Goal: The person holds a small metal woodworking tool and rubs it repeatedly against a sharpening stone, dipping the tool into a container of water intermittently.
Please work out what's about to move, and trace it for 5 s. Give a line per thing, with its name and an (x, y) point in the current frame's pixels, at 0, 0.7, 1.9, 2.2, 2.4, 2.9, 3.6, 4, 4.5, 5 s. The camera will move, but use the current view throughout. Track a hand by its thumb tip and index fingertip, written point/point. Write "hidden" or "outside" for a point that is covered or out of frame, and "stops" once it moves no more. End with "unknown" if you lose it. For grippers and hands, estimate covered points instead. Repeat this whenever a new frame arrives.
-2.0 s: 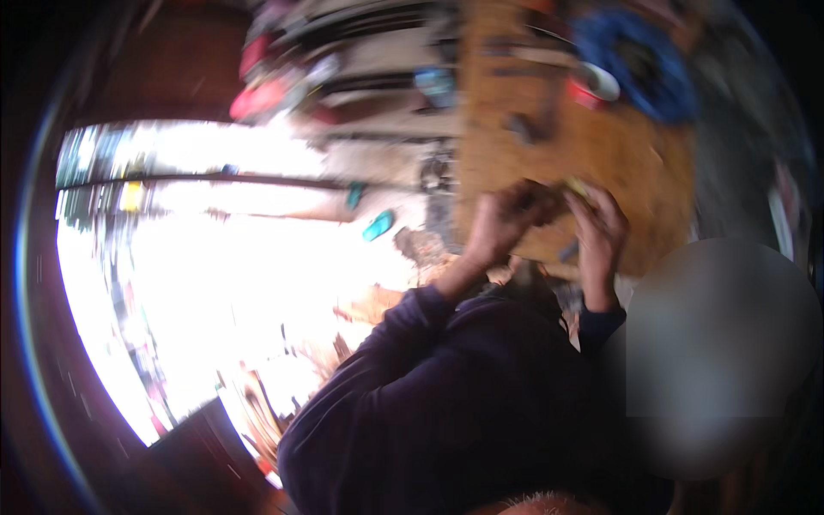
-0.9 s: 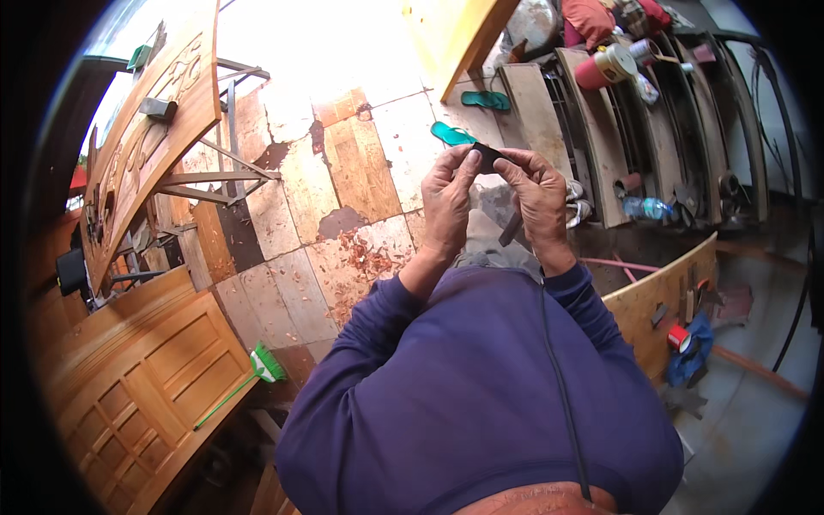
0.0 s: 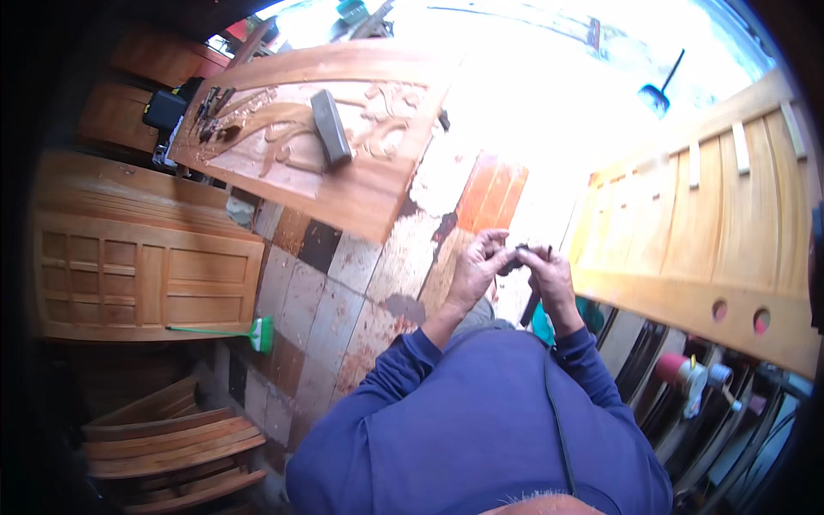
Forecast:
dark metal carving chisel: (536, 294) (545, 157) (409, 1) (361, 7) (352, 15) (388, 1) outside (355, 1) (377, 0) (379, 9)
small dark piece of sandpaper: (512, 261) (471, 109) (382, 23) (393, 30) (395, 27) (377, 17) hidden hidden (374, 9) (373, 10)
left hand: (509, 248)/(510, 248) (464, 97)/(465, 103) (376, 24)/(375, 26) (391, 29)/(388, 30) (390, 27)/(390, 29) (372, 20)/(370, 21) (384, 10)/(378, 9) stops
right hand: (521, 254)/(518, 255) (554, 123)/(545, 130) outside (360, 11)/(361, 12) (353, 17)/(352, 20) outside/(350, 8) (340, 19)/(338, 21) (338, 24)/(340, 27) (377, 1)/(374, 2) (380, 7)/(378, 10)

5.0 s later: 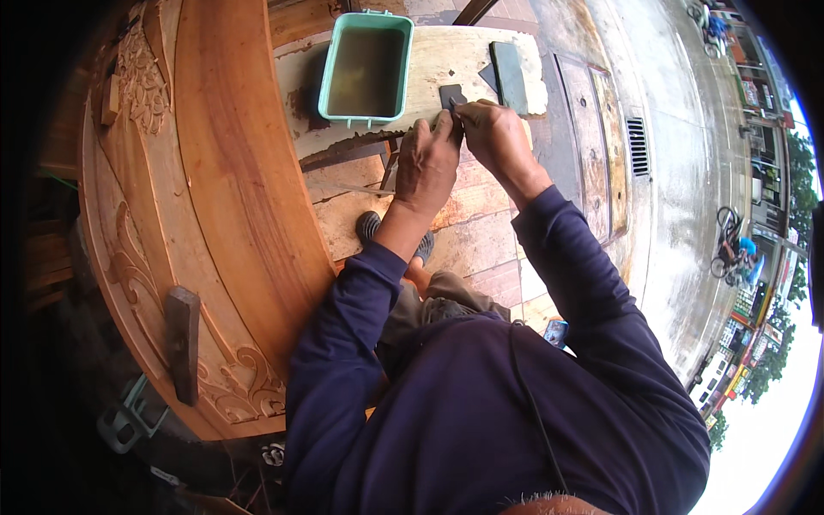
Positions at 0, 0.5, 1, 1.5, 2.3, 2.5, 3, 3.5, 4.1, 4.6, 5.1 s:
dark metal carving chisel: (461, 111) (461, 114) (459, 114) (458, 113) (459, 111) (459, 107) (481, 129) (471, 114) (460, 99) (457, 87) (456, 93)
small dark piece of sandpaper: (452, 100) (451, 100) (452, 100) (451, 99) (451, 98) (450, 101) (451, 83) stops
left hand: (447, 141)/(456, 120) (445, 143)/(457, 119) (444, 143)/(452, 120) (447, 142)/(448, 135) (448, 136)/(448, 122) (445, 138)/(448, 134) (456, 126)/(456, 107) (459, 133)/(453, 113) (447, 135)/(455, 108) (452, 129)/(456, 113) (454, 125)/(455, 111)
right hand: (465, 113)/(458, 108) (466, 114)/(461, 112) (462, 114)/(457, 108) (461, 113)/(457, 108) (457, 108)/(455, 107) (461, 103)/(458, 102) (466, 98)/(463, 86) (389, 64)/(388, 62) (464, 104)/(458, 95) (464, 98)/(457, 91) (462, 97)/(455, 90)

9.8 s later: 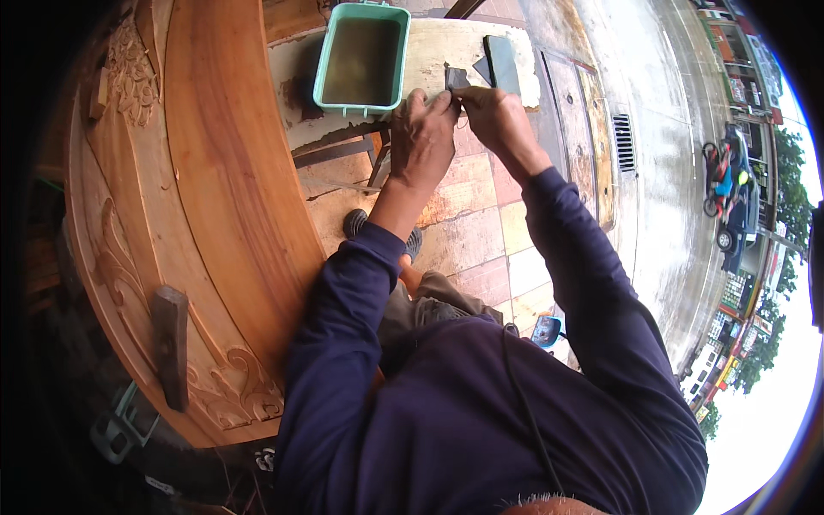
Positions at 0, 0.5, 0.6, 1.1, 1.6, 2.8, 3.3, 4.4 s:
dark metal carving chisel: (457, 95) (456, 85) (457, 90) (461, 93) (504, 169) (555, 202) (513, 128) (454, 65)
left hand: (448, 114)/(456, 105) (449, 113)/(454, 106) (447, 113)/(454, 104) (450, 113)/(455, 106) (449, 118)/(461, 98) (573, 138)/(572, 141) (522, 118)/(516, 106) (419, 142)/(417, 129)
right hand: (464, 90)/(456, 85) (462, 85)/(457, 81) (462, 88)/(458, 84) (470, 89)/(460, 83) (510, 107)/(492, 103) (560, 163)/(550, 159) (514, 140)/(500, 125) (368, 68)/(380, 73)

